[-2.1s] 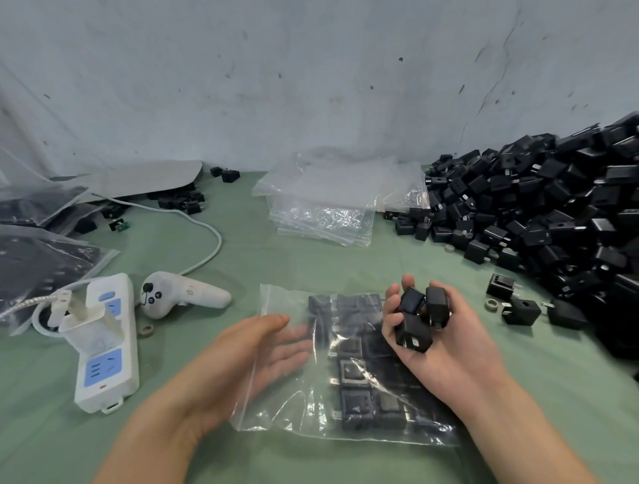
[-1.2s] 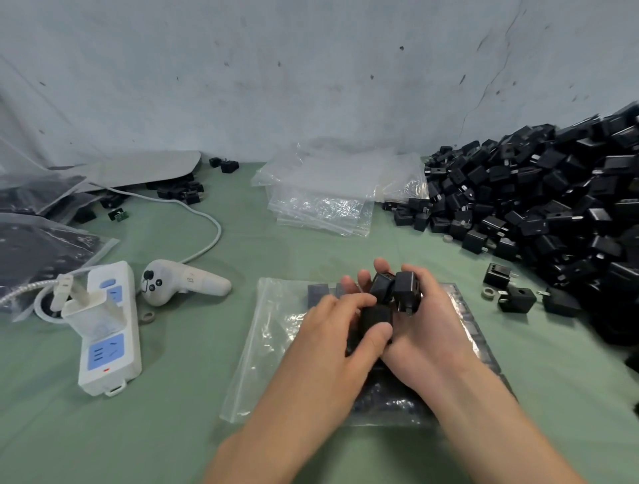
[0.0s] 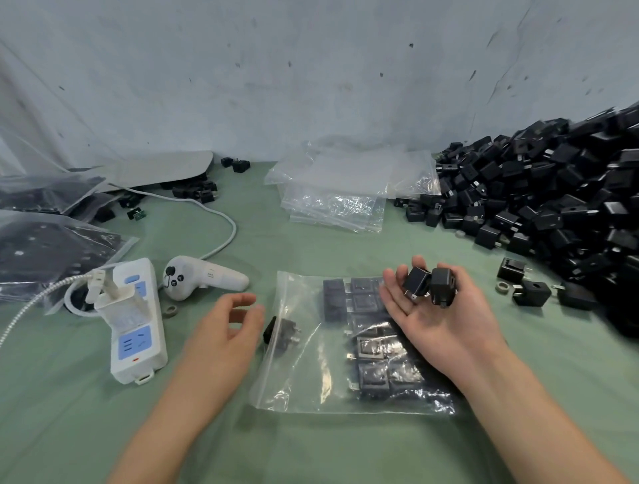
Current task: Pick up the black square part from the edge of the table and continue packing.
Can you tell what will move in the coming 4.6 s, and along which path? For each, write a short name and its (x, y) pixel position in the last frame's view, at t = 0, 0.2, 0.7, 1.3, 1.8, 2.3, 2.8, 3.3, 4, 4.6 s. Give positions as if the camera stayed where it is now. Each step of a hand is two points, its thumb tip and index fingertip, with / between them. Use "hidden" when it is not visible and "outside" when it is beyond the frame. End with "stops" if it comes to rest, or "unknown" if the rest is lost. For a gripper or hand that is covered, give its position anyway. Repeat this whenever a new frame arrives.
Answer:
black plug adapter: (280, 333) (292, 333) (316, 330) (326, 333) (327, 335) (326, 334) (332, 330) stops
black plug adapter: (417, 281) (418, 282) (416, 282) (416, 282) (416, 282) (416, 282) (417, 281) (417, 282) (361, 297) (264, 331)
black plug adapter: (442, 285) (443, 286) (441, 286) (441, 286) (441, 286) (441, 286) (442, 286) (441, 285) (390, 303) (425, 295)
left hand: (260, 307)/(262, 298) (296, 321)/(291, 316) (295, 323)/(298, 321) (294, 315)/(298, 322) (301, 319)/(301, 329) (302, 308)/(311, 317) (301, 308)/(303, 314) (299, 310)/(305, 315) (374, 303)/(382, 273) (262, 330)/(261, 312)
right hand: (433, 263)/(417, 260) (433, 263)/(418, 261) (433, 263)/(418, 260) (434, 263)/(417, 261) (435, 264)/(418, 260) (435, 264)/(418, 258) (433, 264)/(416, 259) (434, 264)/(416, 258) (370, 277)/(344, 267) (406, 262)/(395, 252)

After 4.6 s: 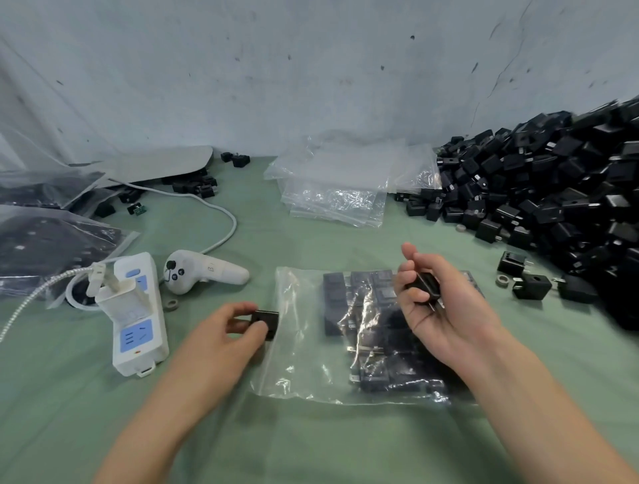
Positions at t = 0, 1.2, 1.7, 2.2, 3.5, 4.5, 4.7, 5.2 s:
black plug adapter: (265, 323) (312, 346) (335, 346) stops
black plug adapter: (425, 287) (426, 292) (425, 291) (418, 289) (257, 339) (288, 352) (299, 361) (307, 364)
left hand: (262, 323)/(262, 305) (298, 328)/(299, 322) (293, 334)/(298, 320) (289, 304)/(289, 300) (259, 327)/(253, 323) (274, 312)/(273, 347) (294, 339)/(286, 330) (289, 339)/(287, 331)
right hand: (407, 255)/(395, 245) (409, 265)/(401, 256) (411, 266)/(401, 255) (415, 260)/(401, 251) (372, 290)/(354, 278) (367, 304)/(355, 290) stops

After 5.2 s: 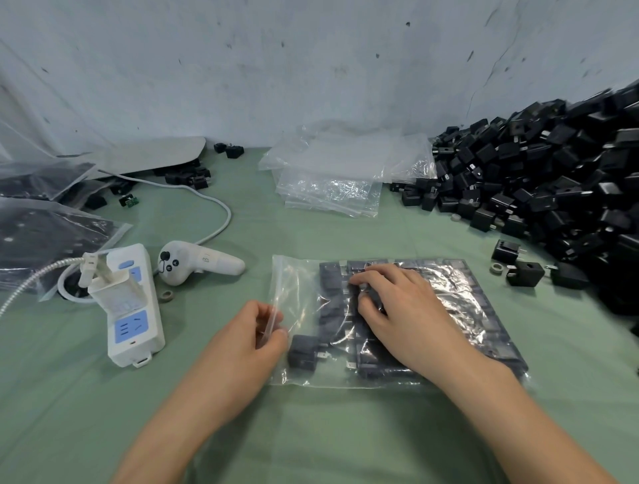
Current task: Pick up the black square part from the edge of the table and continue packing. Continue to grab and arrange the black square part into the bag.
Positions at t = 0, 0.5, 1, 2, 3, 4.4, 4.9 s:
black plug adapter: (304, 352) (305, 358) (309, 358) (333, 364) hidden hidden hidden
left hand: (285, 328)/(283, 320) (289, 333)/(295, 310) (281, 327)/(289, 314) (291, 298)/(295, 328) (567, 273)/(532, 212) outside/(635, 224) outside/(633, 243)
right hand: (364, 293)/(351, 278) (364, 292)/(351, 278) (364, 292)/(351, 278) (362, 291)/(346, 275) (613, 267)/(601, 261) unknown

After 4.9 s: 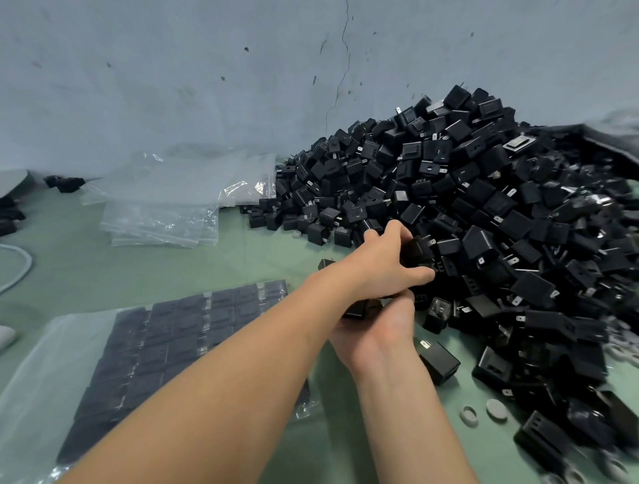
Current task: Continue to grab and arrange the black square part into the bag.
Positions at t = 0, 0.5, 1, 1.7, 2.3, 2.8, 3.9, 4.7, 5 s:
black plug adapter: (417, 250) (377, 202) (230, 281) outside outside outside (63, 401) (89, 333) (88, 328)
black plug adapter: hidden hidden hidden (228, 266) (212, 275) (222, 278) stops
black plug adapter: hidden (343, 294) (302, 301) (233, 313) (219, 324) (227, 326) stops
black plug adapter: hidden hidden hidden (209, 279) (194, 290) (203, 290) stops
black plug adapter: hidden hidden hidden (218, 293) (201, 304) (210, 306) stops
left hand: (435, 270)/(412, 243) (392, 211)/(378, 201) (245, 305)/(237, 259) outside outside/(6, 377) outside outside/(18, 385) (43, 324)/(76, 326) (41, 316)/(66, 316)

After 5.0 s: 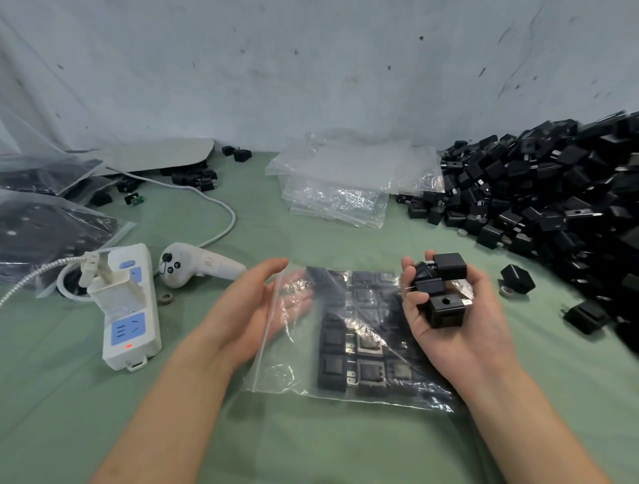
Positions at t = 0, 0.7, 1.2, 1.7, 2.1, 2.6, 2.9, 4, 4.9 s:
black plug adapter: (449, 265) (452, 266) (454, 263) (376, 258) (284, 236) (258, 315) (270, 318) (310, 299) (313, 298)
black plug adapter: (446, 310) (446, 312) (449, 322) (409, 352) (411, 361) (429, 349) (430, 350) (431, 347) (433, 326)
black plug adapter: (425, 271) (427, 273) (426, 270) (398, 281) (369, 292) (392, 292) (392, 292) (393, 290) (411, 274)
black plug adapter: (429, 286) (433, 289) (437, 292) (385, 316) (385, 318) (407, 314) (407, 313) (407, 310) (420, 291)
left hand: (291, 264)/(306, 268) (291, 267)/(301, 273) (274, 263)/(274, 262) (388, 275)/(384, 240) (287, 226)/(292, 231) (262, 286)/(256, 305) (269, 293)/(283, 304) (297, 294)/(304, 304) (272, 246)/(280, 247)
right hand: (449, 259)/(423, 250) (451, 258)/(425, 251) (454, 258)/(423, 250) (392, 238)/(347, 265) (380, 250)/(341, 261) (403, 260)/(370, 266) (402, 261)/(369, 268) (403, 263)/(372, 269) (417, 265)/(402, 260)

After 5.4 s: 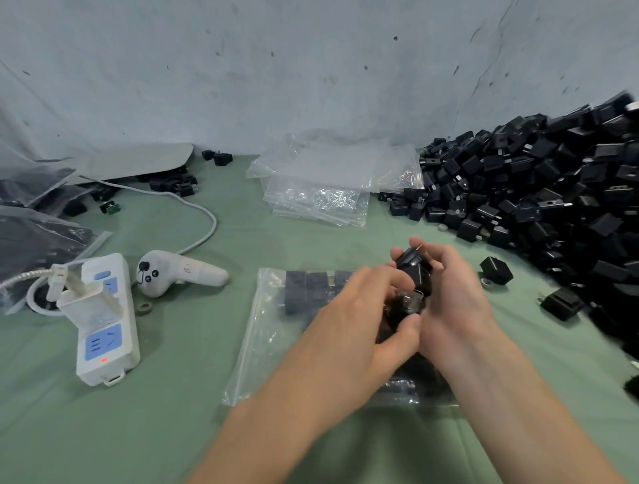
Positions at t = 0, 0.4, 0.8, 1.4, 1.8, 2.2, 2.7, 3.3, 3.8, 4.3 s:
black plug adapter: (403, 307) (214, 304) (264, 325) (292, 320) stops
black plug adapter: (410, 260) (414, 265) (415, 264) (415, 268) (414, 266) (373, 254) (308, 296) (210, 320) (228, 338) (268, 352)
black plug adapter: (418, 278) (418, 290) (419, 292) (419, 296) (419, 294) (383, 308) hidden hidden hidden hidden
left hand: (423, 317)/(421, 286) (207, 299)/(215, 288) (258, 321)/(262, 319) (259, 313)/(271, 292) (254, 309)/(261, 291) (225, 266)/(232, 251) (318, 317)/(311, 291) (203, 300)/(206, 311) (243, 313)/(237, 337) (256, 317)/(252, 305)
right hand: (408, 244)/(401, 241) (413, 254)/(405, 243) (414, 252)/(407, 240) (414, 257)/(408, 245) (413, 260)/(406, 243) (361, 265)/(361, 240) (318, 312)/(303, 243) (335, 304)/(318, 280) (341, 304)/(324, 292) (342, 303)/(324, 292)

